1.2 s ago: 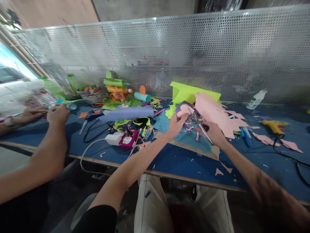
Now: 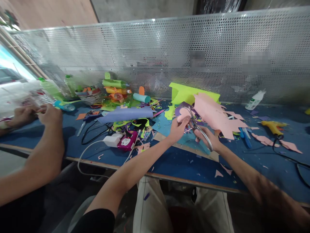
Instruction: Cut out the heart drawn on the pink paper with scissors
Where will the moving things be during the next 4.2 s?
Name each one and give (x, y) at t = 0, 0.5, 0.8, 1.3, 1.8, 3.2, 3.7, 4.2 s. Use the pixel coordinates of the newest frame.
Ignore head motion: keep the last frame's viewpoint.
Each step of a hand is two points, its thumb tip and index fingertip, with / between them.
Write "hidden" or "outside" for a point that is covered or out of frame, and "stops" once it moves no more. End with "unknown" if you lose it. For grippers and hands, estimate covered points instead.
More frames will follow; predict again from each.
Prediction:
small pink paper piece with heart: (184, 114) (184, 114) (185, 114) (184, 115) (186, 117) hidden (188, 121) (188, 123)
right hand: (194, 131)/(195, 136) (193, 132)/(194, 134) (193, 132)/(197, 136) (193, 131)/(197, 135) (195, 131)/(197, 135) (196, 132)/(199, 136) (196, 132)/(202, 138) (197, 134)/(204, 137)

